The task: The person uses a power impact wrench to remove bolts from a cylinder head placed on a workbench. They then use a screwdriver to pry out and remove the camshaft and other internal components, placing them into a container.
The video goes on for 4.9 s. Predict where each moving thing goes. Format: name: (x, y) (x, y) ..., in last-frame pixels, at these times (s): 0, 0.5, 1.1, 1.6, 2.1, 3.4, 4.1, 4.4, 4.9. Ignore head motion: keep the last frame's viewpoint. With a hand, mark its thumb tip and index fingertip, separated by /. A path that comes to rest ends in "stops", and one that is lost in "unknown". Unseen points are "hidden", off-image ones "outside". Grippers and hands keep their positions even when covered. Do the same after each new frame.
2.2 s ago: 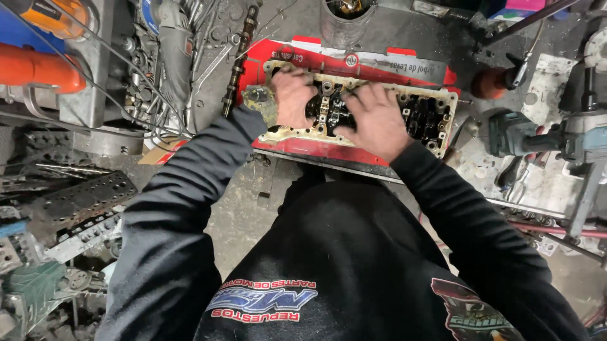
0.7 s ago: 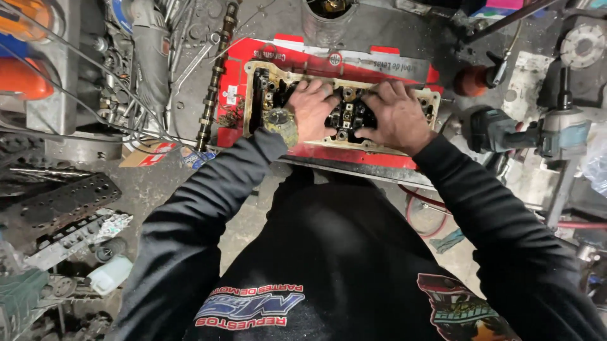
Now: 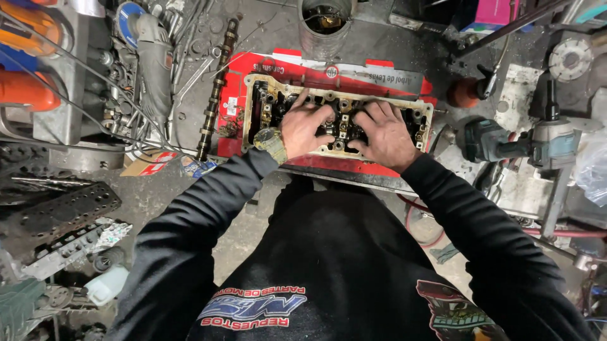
bunch of oily rocker arms: (322, 121) (292, 26) hidden hidden hidden hidden hidden hidden hidden
bunch of oily rocker arms: (360, 131) (403, 36) hidden hidden hidden hidden hidden hidden hidden
bunch of oily rocker arms: hidden hidden (364, 129) (373, 129) (307, 58) hidden hidden hidden hidden
bunch of oily rocker arms: hidden hidden (398, 128) (398, 135) (436, 57) hidden hidden hidden hidden
thin bent wire: (235, 55) (245, 66) hidden hidden hidden hidden hidden (220, 94) (231, 98)
left hand: (331, 139)/(328, 119) (311, 33)/(297, 20) (366, 145)/(366, 113) (371, 149)/(376, 118) (327, 64)/(311, 51) (367, 152)/(362, 134) (261, 148)/(259, 136) (268, 118)/(266, 104) (261, 82)/(266, 90)
right hand: (351, 146)/(359, 124) (380, 45)/(393, 40) (383, 144)/(396, 112) (390, 151)/(399, 127) (410, 62)/(423, 56) (409, 149)/(420, 129) outside (359, 94)/(367, 85) (374, 142)/(378, 131)

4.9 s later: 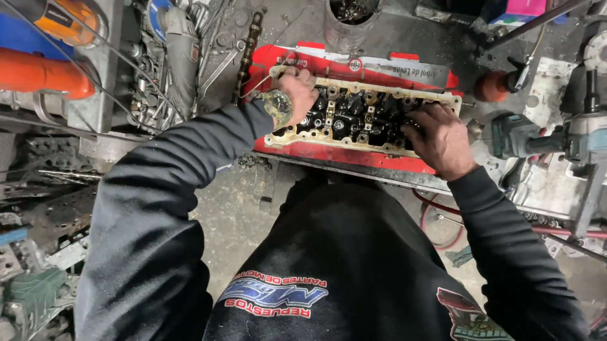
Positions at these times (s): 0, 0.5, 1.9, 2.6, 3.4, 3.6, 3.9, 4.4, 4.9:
thin bent wire: (256, 87) (261, 75) (269, 97) stops
left hand: (287, 71)/(291, 79) (298, 101)/(299, 96) outside (212, 108)/(217, 108) (311, 119)/(308, 111) (314, 120)/(311, 114) (317, 120)/(312, 116) (315, 118)/(310, 113) outside
right hand: (403, 126)/(408, 115) (395, 126)/(400, 115) (343, 103)/(348, 96) (341, 111)/(351, 107) (338, 102)/(351, 102) (338, 103)/(349, 102) (336, 103)/(348, 103) (335, 101)/(348, 102) (347, 104)/(355, 106)

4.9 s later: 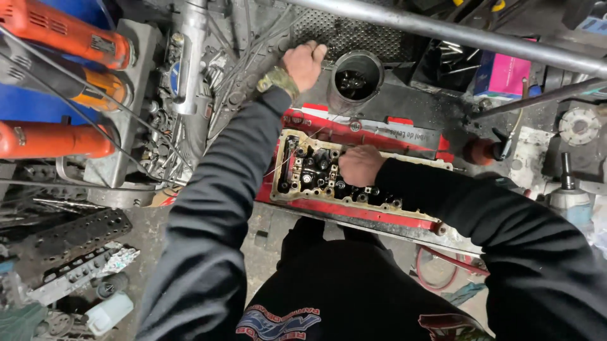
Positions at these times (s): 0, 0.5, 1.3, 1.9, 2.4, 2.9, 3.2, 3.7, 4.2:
left hand: (318, 47)/(313, 52) (247, 134)/(249, 121) (364, 173)/(360, 170) (342, 170)/(337, 163) (341, 172)/(340, 165) (345, 169)/(345, 163) (347, 174)/(349, 167) stops
right hand: (350, 172)/(357, 174) (346, 167)/(359, 174) (405, 190)/(411, 182) (434, 227)/(437, 222) (431, 233)/(435, 229) (424, 232)/(430, 229) (423, 232)/(429, 229) (420, 230)/(426, 227) (417, 229)/(423, 227)

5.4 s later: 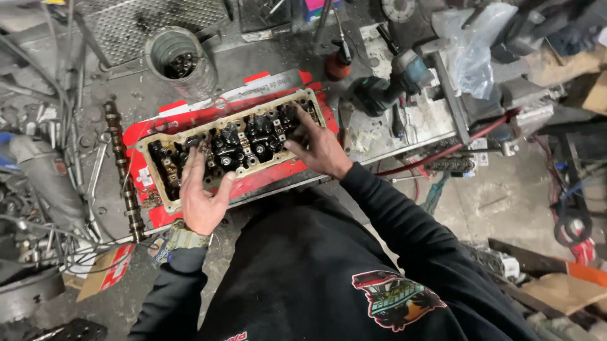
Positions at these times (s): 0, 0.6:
left hand: (235, 175)/(204, 148) (248, 200)/(205, 187)
right hand: (290, 147)/(296, 107) (285, 164)/(275, 122)

